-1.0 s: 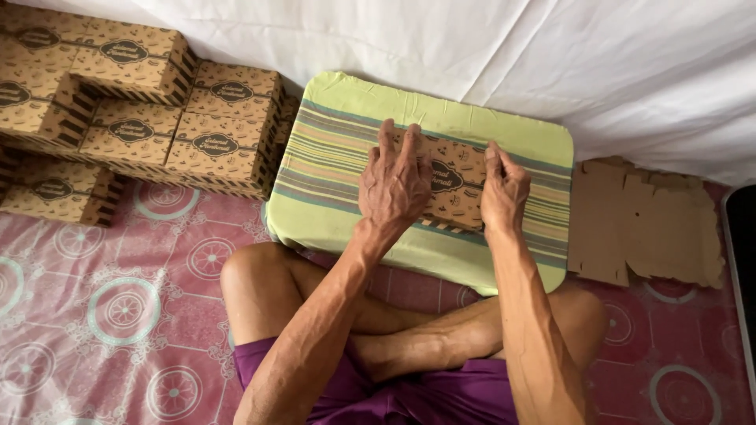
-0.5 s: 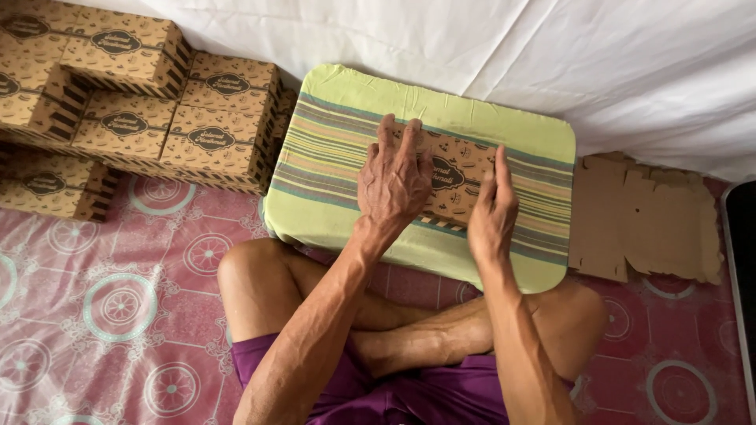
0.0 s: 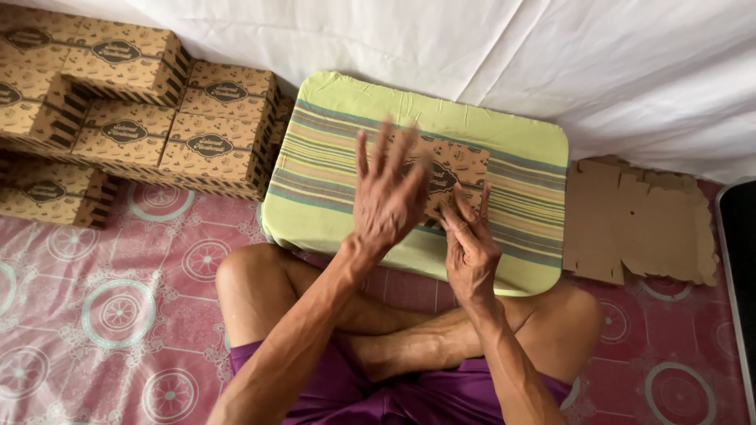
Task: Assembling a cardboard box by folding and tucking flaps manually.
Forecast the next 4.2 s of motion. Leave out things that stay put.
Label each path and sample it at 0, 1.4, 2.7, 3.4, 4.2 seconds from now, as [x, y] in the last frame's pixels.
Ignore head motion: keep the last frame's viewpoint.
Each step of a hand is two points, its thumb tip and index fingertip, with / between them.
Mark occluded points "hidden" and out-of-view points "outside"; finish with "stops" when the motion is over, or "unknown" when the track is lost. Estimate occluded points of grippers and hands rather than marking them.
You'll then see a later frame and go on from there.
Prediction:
left hand: [424, 167]/[431, 154] [443, 218]/[458, 211] [371, 192]/[362, 203] [378, 201]/[368, 209] [437, 142]/[428, 130]
right hand: [448, 222]/[439, 203] [461, 225]/[456, 216] [462, 221]/[459, 211] [480, 223]/[480, 221] [467, 144]/[465, 149]

